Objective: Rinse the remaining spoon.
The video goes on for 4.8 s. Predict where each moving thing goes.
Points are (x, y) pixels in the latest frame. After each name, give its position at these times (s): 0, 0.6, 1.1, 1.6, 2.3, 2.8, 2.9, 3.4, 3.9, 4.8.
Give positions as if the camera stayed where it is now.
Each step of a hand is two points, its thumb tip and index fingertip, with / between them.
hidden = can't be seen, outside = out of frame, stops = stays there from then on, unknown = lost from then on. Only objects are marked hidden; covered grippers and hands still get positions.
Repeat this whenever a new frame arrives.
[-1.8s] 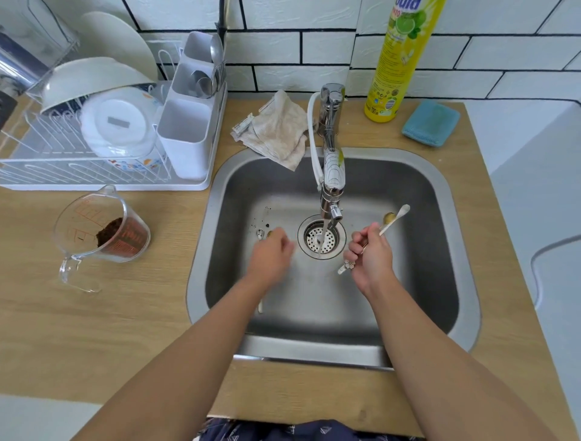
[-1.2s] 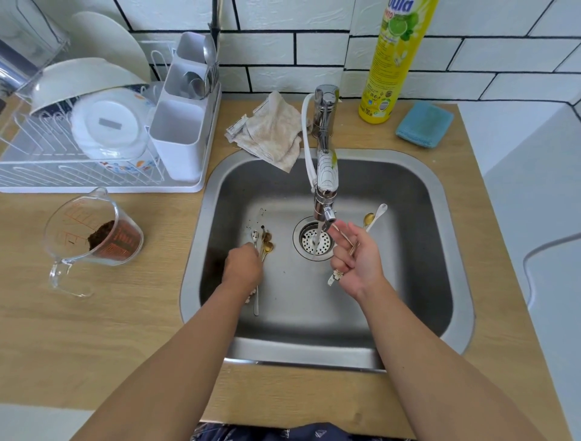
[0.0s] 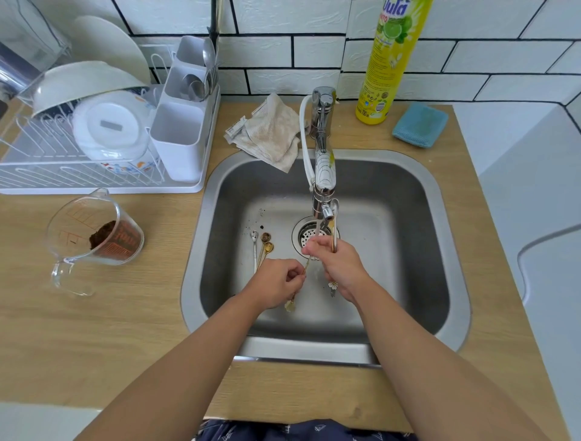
bunch of gold and silver spoons: (334, 246) (333, 247) (333, 250) (333, 249) (336, 243) (335, 243) (337, 243) (350, 238) (384, 234) (351, 242)
gold spoon with flower handle: (301, 275) (302, 274) (301, 277) (299, 274) (297, 263) (296, 264) (299, 261) (311, 246) (333, 236) (308, 250)
left hand: (302, 275)/(302, 278) (300, 274)/(307, 281) (297, 276)/(305, 283) (298, 275)/(305, 284) (296, 261)/(299, 275) (300, 257)/(300, 269) (301, 255)/(301, 270) (313, 241)/(319, 251) (312, 249)/(316, 262) (298, 254)/(303, 269)
right hand: (310, 242)/(309, 242) (315, 241)/(307, 244) (313, 252)/(307, 245) (307, 251)/(307, 254) (308, 243)/(310, 242) (311, 244)/(306, 234) (308, 244)/(310, 242) (327, 234)/(326, 235) (359, 226)/(356, 226) (321, 235)/(323, 235)

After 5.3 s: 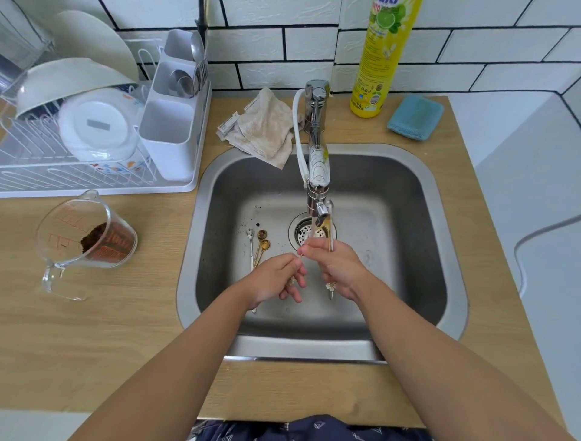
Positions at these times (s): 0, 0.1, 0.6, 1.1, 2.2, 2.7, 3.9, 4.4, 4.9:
bunch of gold and silver spoons: (331, 246) (335, 241) (324, 245) (356, 231) (331, 240) (359, 234) (356, 239) (347, 240) (338, 242)
gold spoon with flower handle: (302, 256) (303, 256) (296, 255) (311, 249) (321, 250) hidden hidden hidden hidden
gold spoon with flower handle: (256, 256) (256, 256) (256, 256) (256, 256) (256, 256) (256, 256) (291, 265) (299, 265) (294, 267)
left hand: (296, 260)/(301, 275) (296, 264)/(297, 276) (298, 254)/(280, 287) (293, 261)/(301, 266) (319, 274)/(313, 273) (300, 255)/(291, 257) (291, 267)/(294, 267) (293, 274)/(295, 273) (293, 271)/(299, 276)
right hand: (300, 248)/(302, 247) (305, 239)/(308, 238) (308, 236)/(299, 237) (341, 221)/(330, 222) (314, 227)/(300, 245) (351, 219)/(347, 231) (339, 224)/(334, 226) (326, 235)/(323, 233) (316, 245)/(311, 234)

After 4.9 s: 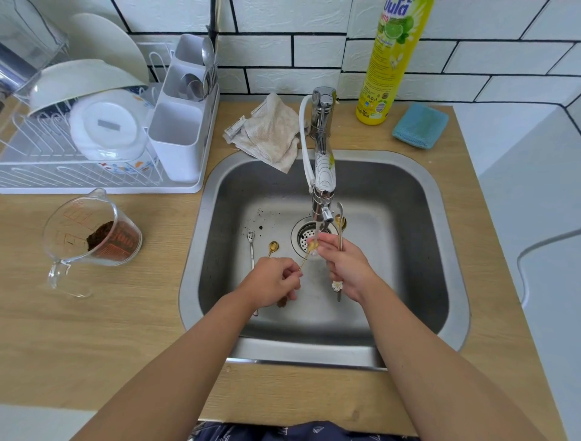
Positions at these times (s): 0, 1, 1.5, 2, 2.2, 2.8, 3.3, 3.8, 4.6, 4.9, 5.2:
bunch of gold and silver spoons: (340, 247) (330, 252) (333, 250) (332, 251) (332, 250) (336, 247) (333, 249) (380, 233) (397, 239) (374, 237) (388, 240)
gold spoon with flower handle: (298, 271) (300, 278) (303, 279) (298, 267) (298, 267) (297, 269) (294, 273) (328, 240) (344, 239) (327, 240) (340, 242)
left hand: (295, 275)/(301, 280) (296, 284)/(302, 292) (302, 288)/(306, 293) (302, 268)/(299, 275) (305, 267)/(303, 281) (300, 265)/(306, 272) (299, 271)/(297, 279) (314, 247)/(313, 263) (320, 250)/(326, 250) (305, 246)/(309, 257) (314, 256)/(325, 252)
right hand: (319, 250)/(314, 239) (307, 253)/(306, 249) (308, 243)/(308, 251) (305, 248)/(308, 240) (311, 240)/(305, 250) (318, 238)/(311, 240) (309, 241)/(313, 249) (353, 225)/(354, 228) (375, 230)/(377, 232) (351, 222)/(351, 225) (366, 220)/(365, 236)

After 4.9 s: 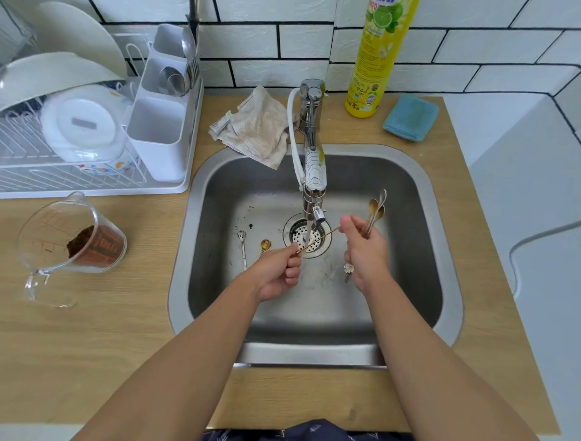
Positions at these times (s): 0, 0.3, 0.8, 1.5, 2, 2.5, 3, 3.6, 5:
bunch of gold and silver spoons: (367, 233) (381, 235) (328, 249) (340, 237) (343, 233) (351, 238) (353, 240) (352, 237) (329, 247)
gold spoon with flower handle: (320, 239) (333, 241) (298, 268) (298, 244) (336, 242) hidden hidden hidden hidden
gold spoon with flower handle: (258, 258) (258, 258) (258, 258) (258, 258) (258, 258) (252, 267) (289, 270) stops
left hand: (298, 244)/(301, 255) (307, 253)/(318, 249) (285, 291)/(287, 292) (280, 259)/(274, 258) (327, 261)/(309, 258) (255, 259)/(251, 259) (293, 259)/(294, 263) (296, 263)/(297, 270) (291, 263)/(298, 273)
right hand: (344, 218)/(343, 221) (359, 216)/(357, 232) (301, 243)/(303, 235) (324, 224)/(312, 232) (335, 220)/(329, 235) (339, 220)/(330, 226) (341, 221)/(334, 228) (336, 222)/(330, 227) (310, 238)/(301, 241)

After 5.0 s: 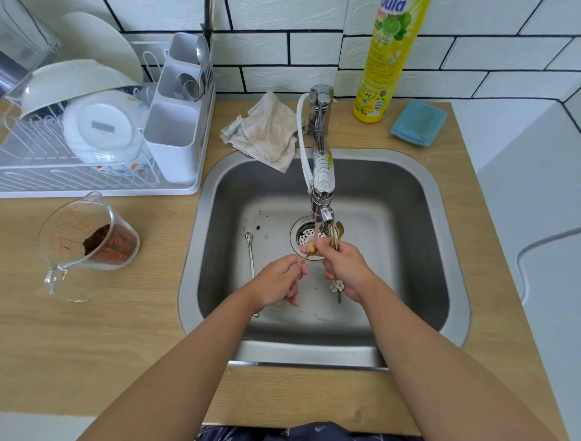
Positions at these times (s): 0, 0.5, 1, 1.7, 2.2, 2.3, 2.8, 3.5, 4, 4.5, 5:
bunch of gold and silver spoons: (336, 249) (352, 239) (402, 236) (391, 236) (371, 237) (348, 242) (333, 252) (355, 238) (357, 238) (357, 243) (356, 243)
gold spoon with flower handle: (295, 272) (309, 258) (345, 232) (343, 242) (323, 248) (309, 256) (300, 270) (310, 252) (350, 243) hidden hidden
long silver stirring spoon: (252, 274) (252, 274) (252, 274) (252, 274) (252, 274) (252, 274) (252, 274) (252, 274) (252, 274) (253, 275) (297, 278)
left hand: (298, 265)/(305, 274) (310, 258)/(317, 263) (314, 251)/(321, 247) (315, 249)/(321, 256) (318, 254)/(325, 255) (307, 264)/(314, 267) (298, 277)/(303, 289) (300, 276)/(303, 275) (339, 257)/(336, 282) (251, 263)/(245, 256) (299, 280)/(304, 276)
right hand: (317, 240)/(308, 243) (325, 232)/(333, 235) (388, 223)/(385, 228) (376, 221)/(374, 224) (356, 221)/(346, 233) (329, 230)/(324, 242) (308, 245)/(305, 237) (338, 228)/(329, 231) (352, 221)/(337, 226) (350, 223)/(339, 227) (345, 224)/(335, 229)

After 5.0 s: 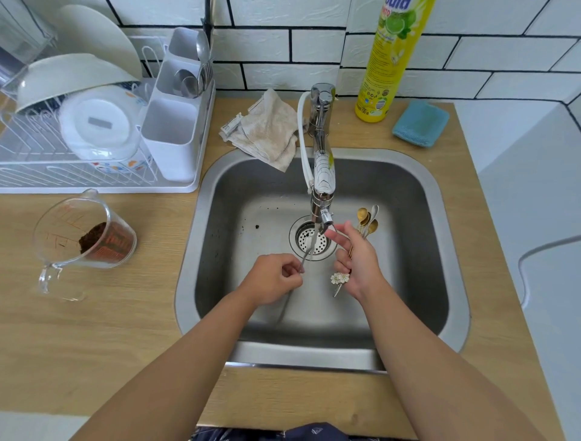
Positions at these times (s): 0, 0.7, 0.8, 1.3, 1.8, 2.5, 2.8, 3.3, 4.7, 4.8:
bunch of gold and silver spoons: (356, 244) (341, 245) (340, 245) (333, 252) (337, 248) (381, 241) (390, 242) (336, 250) (374, 236) (355, 239)
long silver stirring spoon: (296, 279) (294, 285) (294, 285) (286, 291) (285, 281) (314, 248) (329, 249) (290, 267) (311, 252) (307, 256)
left hand: (298, 280)/(303, 277) (297, 277)/(308, 276) (295, 275)/(307, 278) (294, 274)/(303, 283) (299, 261)/(306, 270) (300, 257)/(296, 270) (335, 235)/(328, 261) (288, 265)/(289, 282) (308, 253)/(306, 259) (299, 266)/(298, 269)
right hand: (345, 224)/(334, 230) (316, 243)/(315, 235) (314, 244)/(313, 236) (307, 247)/(306, 245) (316, 239)/(306, 245) (366, 222)/(361, 224) (373, 220)/(373, 220) (306, 247)/(313, 242) (360, 214)/(358, 226) (338, 218)/(337, 230)

